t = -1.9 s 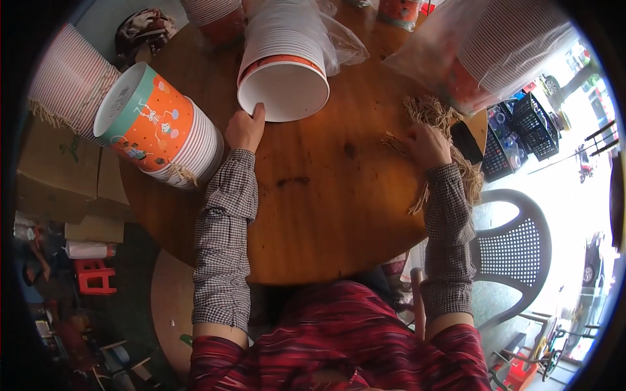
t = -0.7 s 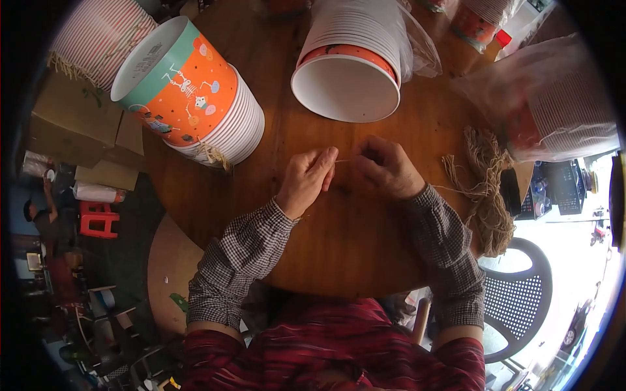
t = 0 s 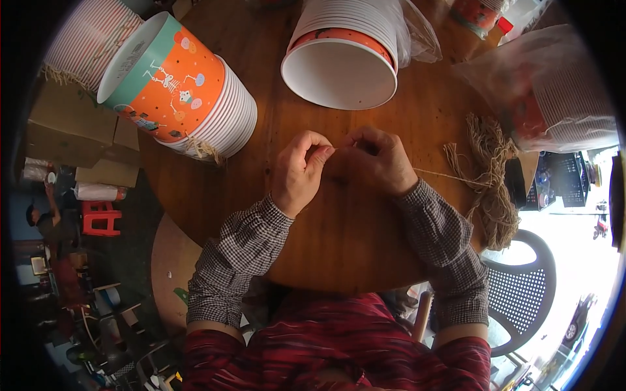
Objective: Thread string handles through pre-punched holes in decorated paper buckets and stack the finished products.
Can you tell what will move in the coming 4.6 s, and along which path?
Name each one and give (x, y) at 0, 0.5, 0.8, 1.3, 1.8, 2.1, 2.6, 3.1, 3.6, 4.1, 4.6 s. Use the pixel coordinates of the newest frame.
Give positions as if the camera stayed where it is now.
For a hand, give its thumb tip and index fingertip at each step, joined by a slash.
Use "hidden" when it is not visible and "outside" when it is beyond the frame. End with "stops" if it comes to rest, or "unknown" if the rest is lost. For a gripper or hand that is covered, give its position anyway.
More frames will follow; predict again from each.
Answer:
orange Halloween paper bucket: (339, 68) (339, 68) (339, 68) (339, 68) (339, 68) (339, 68) (304, 61) (309, 83) (315, 84) (314, 84) (309, 86)
piece of twine: (419, 170) (418, 170) (417, 171) (417, 171) (417, 171) (419, 153) (431, 144) (430, 158) (429, 159) (423, 157) (423, 158)
left hand: (330, 145)/(325, 145) (322, 132)/(325, 148) (333, 136)/(326, 158) (332, 142)/(326, 143) (331, 144)/(331, 142) (342, 128)/(341, 115) (351, 107)/(348, 90) (342, 139)/(336, 115) (342, 140)/(337, 111) (351, 143)/(346, 123) (348, 133)/(347, 126)
right hand: (344, 155)/(349, 149) (348, 147)/(348, 145) (343, 153)/(343, 150) (345, 151)/(349, 147) (348, 150)/(351, 144) (407, 111)/(404, 109) (360, 121)/(357, 117) (369, 130)/(367, 129) (363, 135)/(363, 134) (357, 137)/(358, 133) (358, 134)/(360, 126)

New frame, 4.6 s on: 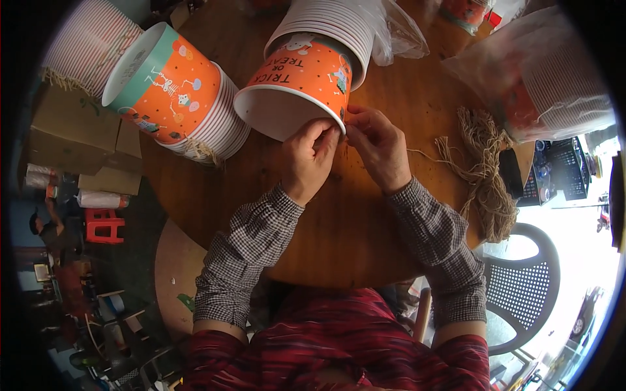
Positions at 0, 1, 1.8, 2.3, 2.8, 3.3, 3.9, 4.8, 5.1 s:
orange Halloween paper bucket: (296, 85) (290, 91) (287, 90) (291, 83) (289, 84) (293, 91) (291, 94) (294, 97) (288, 98)
piece of twine: (413, 152) (414, 151) (410, 151) (412, 141) (412, 158) (421, 153) (433, 166) (436, 177) (377, 141)
left hand: (338, 130)/(337, 124) (343, 129)/(341, 118) (336, 126)/(336, 119) (350, 128)/(349, 127) (347, 125)/(350, 118) (356, 147)/(361, 140) (350, 141)/(353, 141) (354, 152)/(361, 148) (355, 148)/(359, 141)
right hand: (349, 131)/(350, 123) (357, 125)/(357, 118) (349, 133)/(349, 123) (357, 124)/(356, 117) (361, 151)/(360, 138) (372, 152)/(365, 140) (369, 150)/(376, 148) (372, 149)/(375, 147) (386, 143)/(392, 145)

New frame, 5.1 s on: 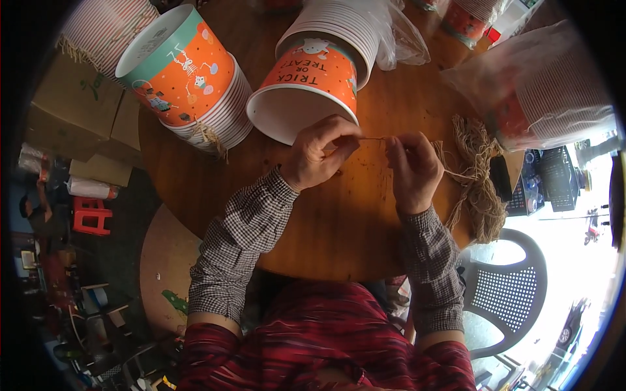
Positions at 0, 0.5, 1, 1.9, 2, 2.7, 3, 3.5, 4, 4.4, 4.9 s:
piece of twine: (379, 139) (370, 141) (363, 178) (359, 174) (359, 174) (359, 175) (358, 176) (360, 175) (361, 171) (361, 173) (357, 167)
left hand: (358, 144)/(363, 137) (356, 135)/(357, 136) (360, 146)/(366, 147) (360, 140)/(358, 138) (360, 139)/(357, 138) (357, 143)/(359, 137) (356, 147)/(359, 139) (355, 147)/(358, 152) (355, 141)/(364, 142) (353, 142)/(361, 142) (353, 142)/(357, 140)
right hand: (387, 141)/(393, 143) (381, 150)/(381, 143) (371, 148)/(371, 142) (371, 146)/(373, 143) (371, 146)/(373, 144) (371, 148)/(373, 144) (370, 149)/(372, 146) (369, 149)/(376, 138) (369, 149)/(369, 139) (372, 145)/(369, 141) (372, 143)/(368, 148)

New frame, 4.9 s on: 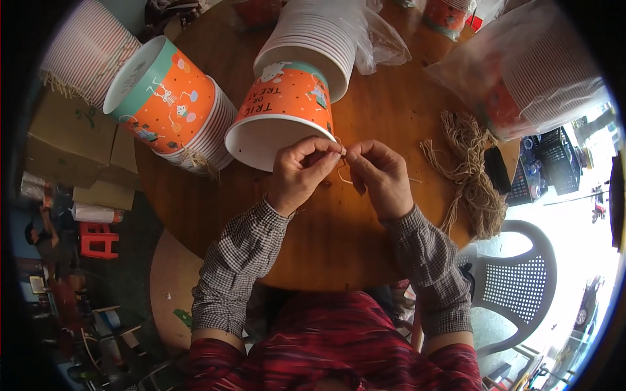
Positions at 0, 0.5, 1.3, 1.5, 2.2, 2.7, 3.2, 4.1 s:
piece of twine: (343, 176) (345, 157) (348, 154) (348, 155) (346, 156) (349, 161) (348, 158) (321, 148)
left hand: (336, 152)/(340, 149) (337, 152)/(342, 148) (338, 154)/(343, 143) (337, 157)/(343, 146) (342, 164)/(344, 152) (345, 163)/(343, 161) (342, 164)/(342, 160) (336, 162)/(346, 161)
right hand: (355, 150)/(352, 156) (356, 151)/(352, 155) (360, 150)/(358, 154) (358, 153)/(357, 155) (366, 151)/(365, 152) (359, 158)/(359, 159) (359, 158)/(359, 158) (350, 185)/(352, 187)

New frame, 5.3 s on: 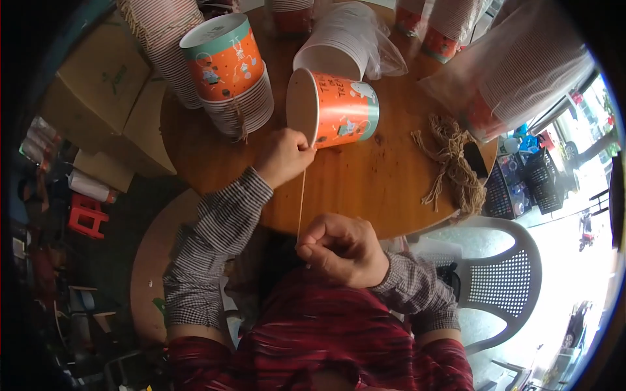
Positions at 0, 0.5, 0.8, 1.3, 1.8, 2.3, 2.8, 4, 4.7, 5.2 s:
orange Halloween paper bucket: (331, 109) (344, 174) (319, 185) (324, 194) stops
piece of twine: (302, 195) (332, 263) (331, 271) (333, 293) (323, 267) (304, 267) (316, 295) (312, 275) (311, 274) (326, 287)
left hand: (313, 149)/(304, 152) (290, 195)/(285, 198) (280, 208)/(267, 209) (334, 293)/(349, 280) (338, 291)/(338, 285) (323, 295)/(322, 290) (300, 291)/(305, 287) (325, 295)/(321, 297) (326, 297)/(323, 301) (317, 289)/(313, 292)
right hand: (309, 251)/(312, 249) (387, 317)/(389, 310) (390, 323)/(389, 316) (390, 272)/(379, 266) (381, 254)/(376, 237) (327, 301)/(319, 285) (340, 298)/(339, 297) (336, 290)/(337, 287) (337, 290)/(335, 286) (429, 233)/(421, 230)

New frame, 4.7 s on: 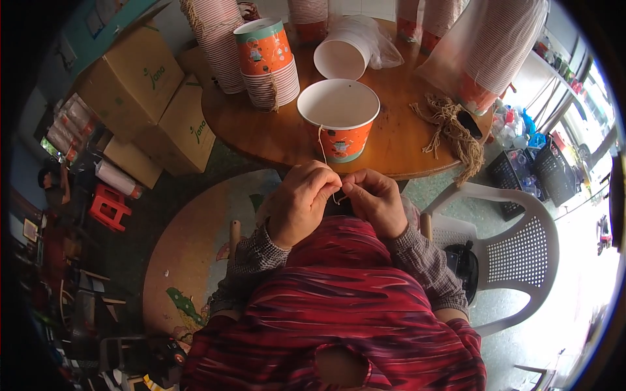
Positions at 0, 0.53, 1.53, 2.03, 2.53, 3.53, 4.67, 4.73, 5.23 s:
orange Halloween paper bucket: (338, 119) (338, 119) (349, 130) (351, 113) (350, 114) (330, 118) (328, 119) (329, 119) (337, 119)
piece of twine: (326, 161) (338, 176) (396, 87) (389, 104) (374, 99) (334, 97) (325, 98) (324, 98) (347, 94)
left hand: (338, 184)/(336, 181) (330, 176)/(327, 173) (337, 143)/(326, 119) (371, 139)/(369, 107) (345, 134)/(351, 124) (339, 137)/(340, 122) (346, 140)/(345, 125) (347, 141)/(346, 126) (354, 140)/(353, 135)
right hand: (348, 184)/(347, 184) (412, 118)/(408, 119) (475, 51)/(469, 46) (441, 73)/(436, 71) (418, 120)/(417, 118) (361, 139)/(363, 136) (361, 140)/(365, 137) (361, 141)/(365, 138) (366, 147)/(369, 138)

